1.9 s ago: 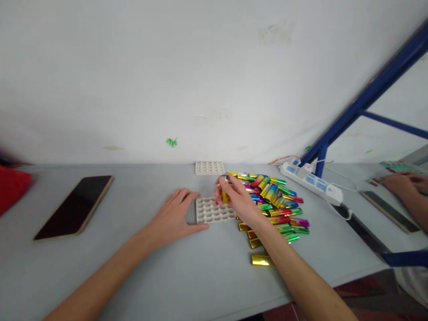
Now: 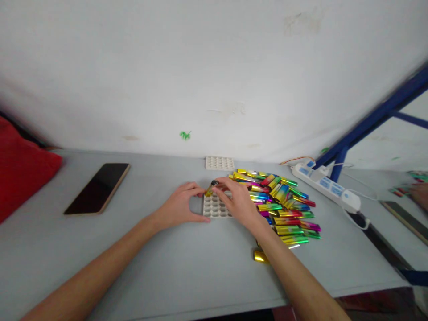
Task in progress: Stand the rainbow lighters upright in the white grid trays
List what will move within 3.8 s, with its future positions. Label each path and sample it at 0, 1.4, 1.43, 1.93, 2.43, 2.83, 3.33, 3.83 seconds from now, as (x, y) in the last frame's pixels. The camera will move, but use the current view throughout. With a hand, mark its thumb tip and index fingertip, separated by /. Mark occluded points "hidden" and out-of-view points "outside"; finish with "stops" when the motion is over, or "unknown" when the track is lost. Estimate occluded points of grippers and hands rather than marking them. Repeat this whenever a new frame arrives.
gold and silver lighter: (260, 256) (269, 201) (263, 195) (232, 186) (223, 191) (216, 194) (210, 191) (207, 191)
right hand: (213, 189)/(211, 186) (277, 188)/(269, 188) (269, 181)/(261, 181) (229, 174)/(233, 196) unknown

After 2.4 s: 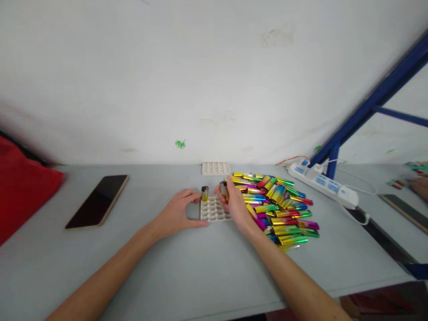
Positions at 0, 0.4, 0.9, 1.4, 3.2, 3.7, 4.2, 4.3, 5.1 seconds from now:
gold and silver lighter: (219, 196) (212, 200) (207, 198) (204, 198) (203, 194) stops
magenta and gold lighter: (257, 218) (257, 218) (257, 218) (257, 218) (223, 182) (227, 194) (212, 199) (210, 202) (203, 201)
left hand: (208, 226)/(203, 205) (208, 226)/(204, 204) (208, 226)/(203, 206) (207, 223)/(201, 205) (208, 224)/(197, 209) stops

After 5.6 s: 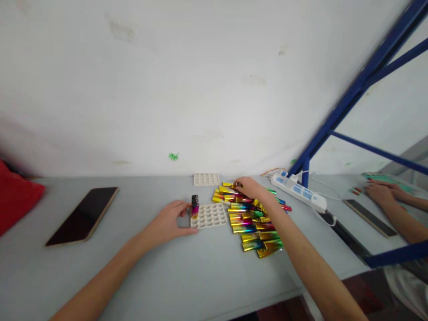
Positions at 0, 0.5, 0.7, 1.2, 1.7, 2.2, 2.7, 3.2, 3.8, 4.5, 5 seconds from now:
white grid tray: (209, 216) (209, 216) (209, 215) (208, 216) (204, 219) (203, 221) (200, 222) (210, 214) stops
green and gold lighter: (237, 185) (238, 177) (232, 186) (225, 197) (217, 204) (206, 217) (199, 217) (195, 214) stops
blue and gold lighter: hidden hidden hidden hidden hidden hidden hidden hidden (265, 197) (223, 187) (217, 202)
right hand: (238, 188)/(234, 186) (235, 179)/(233, 181) (225, 182)/(223, 185) (214, 195)/(219, 208) (207, 200)/(212, 212) (201, 209)/(208, 220) (193, 221)/(198, 218) (221, 194)/(222, 201) (263, 196)/(266, 191) (221, 172)/(217, 191) (211, 189)/(216, 209)

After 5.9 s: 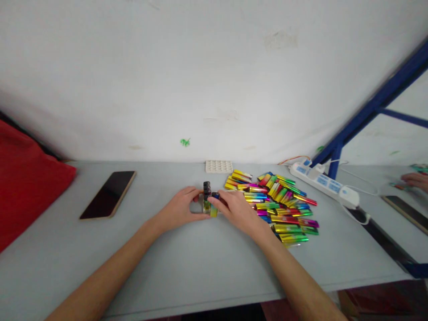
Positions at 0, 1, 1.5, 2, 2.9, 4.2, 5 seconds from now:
white grid tray: (214, 210) (217, 199) (222, 202) (220, 205) (218, 211) stops
blue and gold lighter: (214, 204) (208, 205) (201, 207) stops
gold metallic lighter: hidden hidden (245, 174) (242, 169) (224, 183) (226, 195) (218, 187)
right hand: (207, 199)/(216, 208) (205, 213)/(213, 211) (250, 175)/(246, 170) (246, 171)/(243, 169) (216, 183)/(214, 189) (215, 196)/(227, 206) (217, 187)/(217, 196)

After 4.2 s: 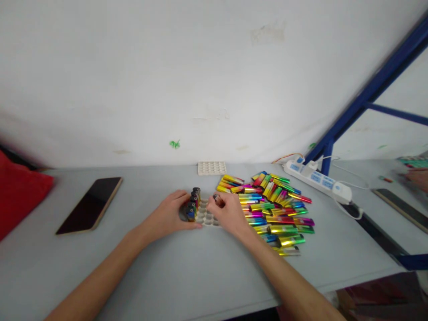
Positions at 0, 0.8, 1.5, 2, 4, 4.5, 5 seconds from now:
gold metallic lighter: (217, 199) (209, 191) (204, 195) (203, 192) stops
gold metallic lighter: hidden hidden hidden (239, 182) (213, 193) (205, 200) (203, 199)
right hand: (208, 200)/(220, 210) (209, 191)/(210, 200) (200, 201)/(204, 200) (239, 181)/(236, 178) (209, 192)/(215, 203) (201, 202)/(206, 201) (234, 184)/(231, 179)

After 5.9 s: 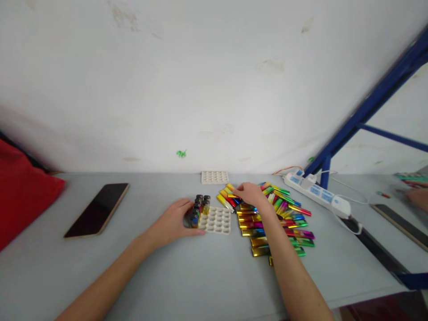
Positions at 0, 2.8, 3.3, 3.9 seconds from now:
red and gold lighter: (233, 189) (208, 213) stops
right hand: (234, 191)/(237, 194) (204, 215)/(208, 213) (226, 186)/(225, 200) (257, 186)/(254, 185)

